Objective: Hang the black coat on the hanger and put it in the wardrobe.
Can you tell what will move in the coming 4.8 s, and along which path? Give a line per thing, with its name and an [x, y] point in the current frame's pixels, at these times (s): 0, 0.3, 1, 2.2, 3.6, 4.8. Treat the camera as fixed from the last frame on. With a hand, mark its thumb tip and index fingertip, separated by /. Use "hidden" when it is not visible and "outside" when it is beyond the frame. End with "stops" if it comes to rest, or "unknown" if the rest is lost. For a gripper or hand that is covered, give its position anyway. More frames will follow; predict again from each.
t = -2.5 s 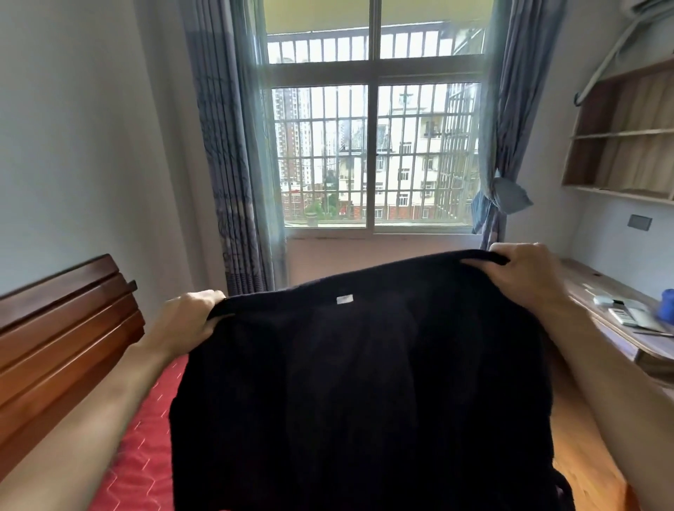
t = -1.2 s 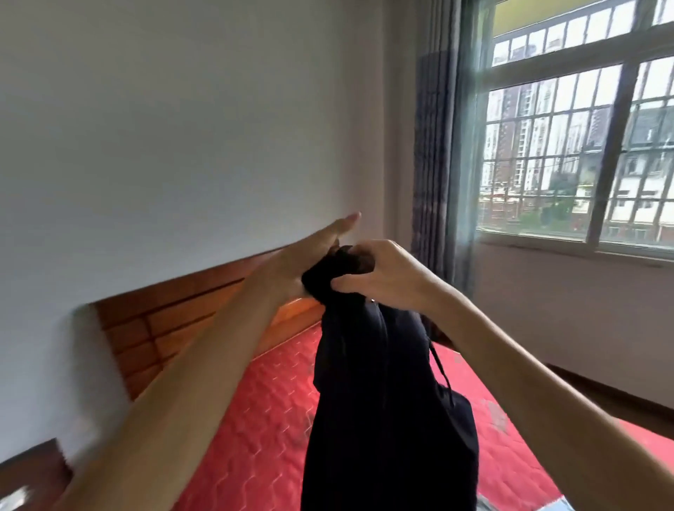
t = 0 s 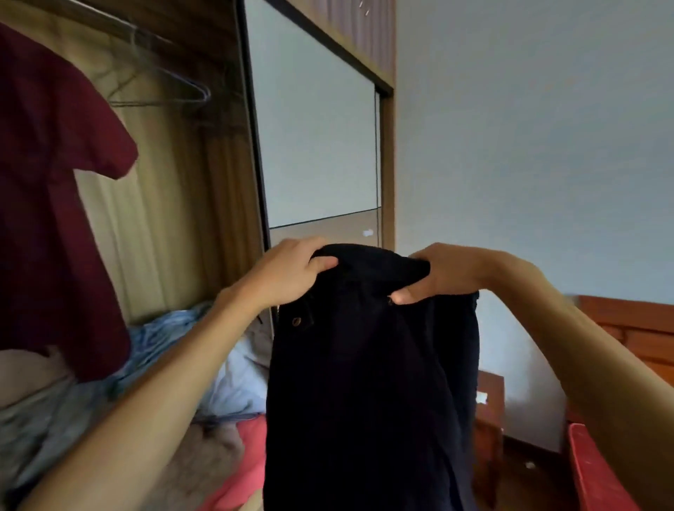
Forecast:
black coat: [369, 385] [224, 376] [145, 275] [127, 211] [156, 285] [252, 353]
blue hanger: [153, 84] [153, 84] [153, 84] [153, 84] [193, 215] [314, 295]
left hand: [336, 257]/[335, 260] [202, 265]/[200, 281] [117, 172]/[108, 181] [110, 149]/[113, 156] [149, 182]/[129, 209] [261, 239]/[243, 251]
right hand: [391, 298]/[397, 290] [258, 270]/[270, 273] [126, 167]/[125, 187] [144, 51]/[145, 68] [169, 167]/[184, 194] [311, 260]/[310, 277]

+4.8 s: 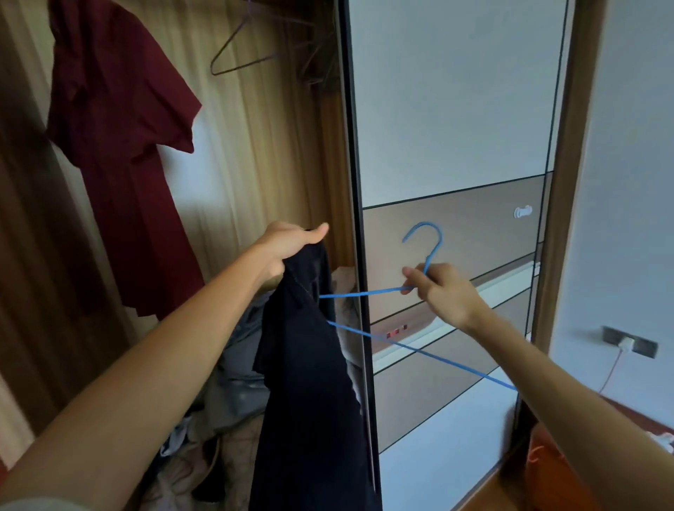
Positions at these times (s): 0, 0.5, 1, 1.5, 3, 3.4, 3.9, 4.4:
black coat: [305, 390] [352, 384] [348, 410] [329, 402] [295, 363] [281, 343] [279, 294] [258, 221]
blue hanger: [405, 321] [416, 324] [441, 333] [420, 296] [275, 252] [248, 230] [242, 171] [183, 61]
left hand: [333, 228]/[315, 242] [405, 228]/[396, 247] [430, 310]/[400, 299] [408, 285]/[377, 274] [285, 267]/[262, 268] [250, 231]/[228, 226] [245, 173]/[232, 160] [237, 98]/[233, 103]
right hand: [406, 264]/[401, 291] [407, 266]/[416, 255] [428, 264]/[429, 264] [394, 428]/[399, 412] [308, 265]/[307, 260] [347, 238]/[367, 252] [331, 174]/[340, 192] [232, 8]/[250, 70]

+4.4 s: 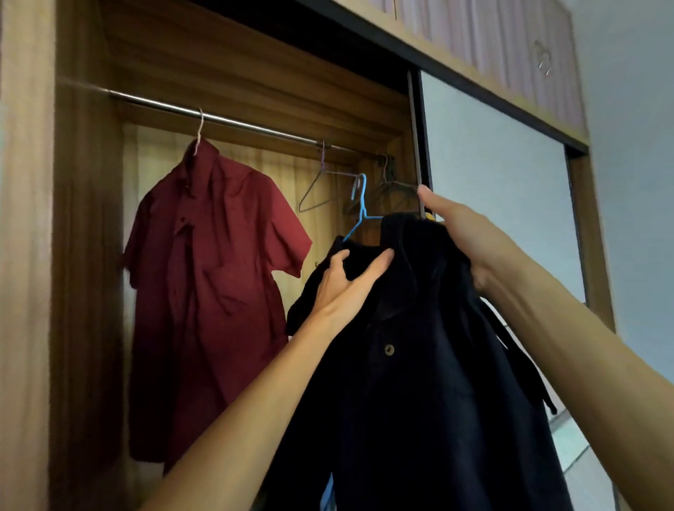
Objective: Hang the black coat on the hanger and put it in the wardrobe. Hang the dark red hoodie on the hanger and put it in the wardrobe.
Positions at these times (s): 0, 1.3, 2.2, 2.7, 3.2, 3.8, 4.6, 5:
black coat: [416, 374] [297, 251] [290, 293] [287, 301] [287, 301] hidden hidden hidden
blue hanger: [363, 223] [276, 155] [261, 171] [261, 171] hidden hidden hidden hidden
left hand: [392, 250]/[352, 246] [283, 167]/[272, 170] [270, 208]/[258, 198] [378, 302]/[369, 284] [647, 496]/[617, 454] unknown
right hand: [413, 187]/[400, 227] [307, 134]/[307, 145] [315, 189]/[319, 198] [425, 308]/[427, 296] outside unknown

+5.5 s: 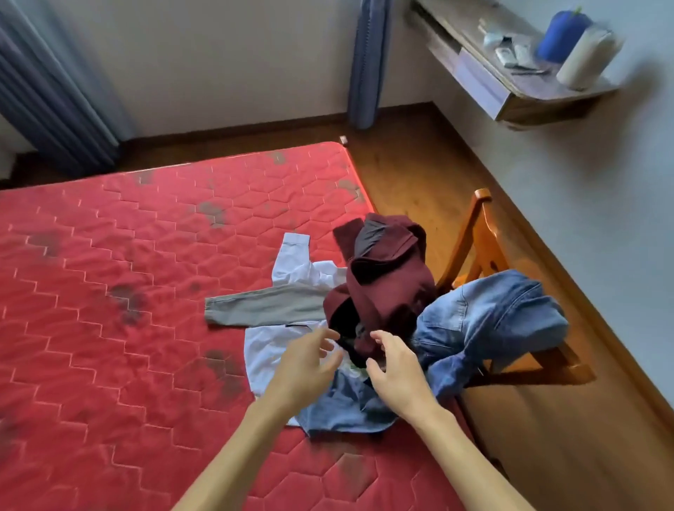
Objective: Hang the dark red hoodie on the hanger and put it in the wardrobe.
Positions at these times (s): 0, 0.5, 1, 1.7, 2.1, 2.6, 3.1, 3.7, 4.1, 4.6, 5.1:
dark red hoodie: [381, 279] [385, 276] [398, 267] [327, 291] [309, 236] [307, 210] [234, 219] outside outside [108, 206] [88, 275]
left hand: [340, 350]/[340, 338] [386, 314]/[366, 321] [385, 286]/[389, 289] [267, 347]/[269, 275] [94, 180]/outside outside unknown
right hand: [369, 362]/[370, 335] [375, 354]/[389, 325] [391, 318]/[391, 302] [339, 114]/[326, 116] outside unknown

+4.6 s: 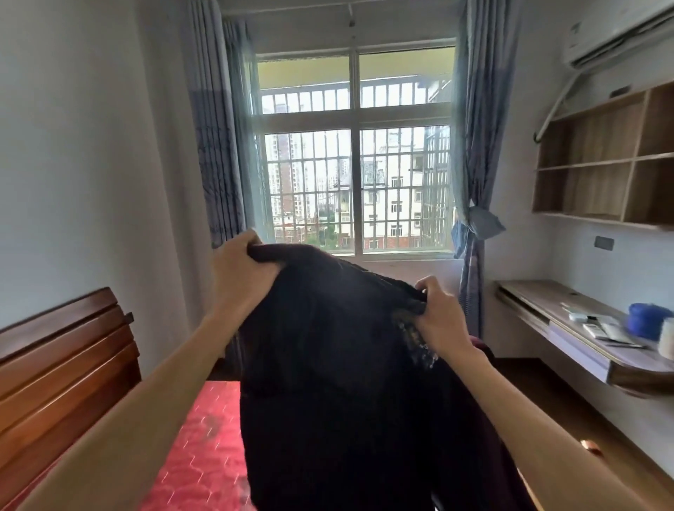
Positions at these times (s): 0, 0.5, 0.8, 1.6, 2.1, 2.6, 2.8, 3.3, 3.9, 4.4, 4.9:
dark red hoodie: [358, 390] [329, 426] [297, 431] [234, 463] [211, 510] outside outside hidden hidden hidden hidden
left hand: [277, 254]/[266, 261] [297, 259]/[299, 260] [222, 262]/[226, 257] [94, 327]/[70, 315] [70, 463]/[53, 457] [63, 372]/[56, 384] outside unknown
right hand: [399, 308]/[415, 291] [413, 468]/[422, 474] [370, 465]/[378, 461] [349, 405]/[342, 398] [320, 370]/[323, 373] [64, 416]/[108, 369] outside unknown

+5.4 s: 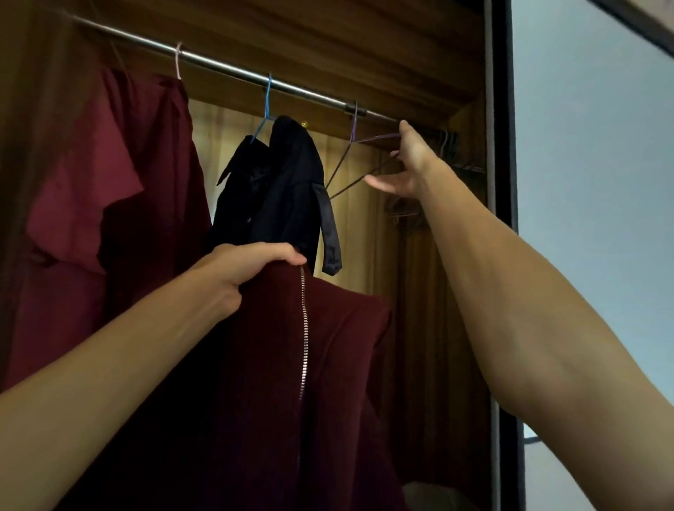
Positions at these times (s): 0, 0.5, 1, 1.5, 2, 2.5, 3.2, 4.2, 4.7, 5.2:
dark red hoodie: [284, 395] [286, 376] [306, 428] outside hidden hidden hidden hidden hidden hidden
purple hanger: [360, 160] [362, 139] [342, 164] [425, 383] hidden hidden hidden hidden hidden hidden
left hand: [310, 266]/[285, 266] [299, 268]/[267, 265] [320, 298]/[299, 304] [403, 411]/[467, 472] unknown
right hand: [394, 124]/[387, 151] [391, 130]/[370, 143] [377, 202]/[364, 239] unknown

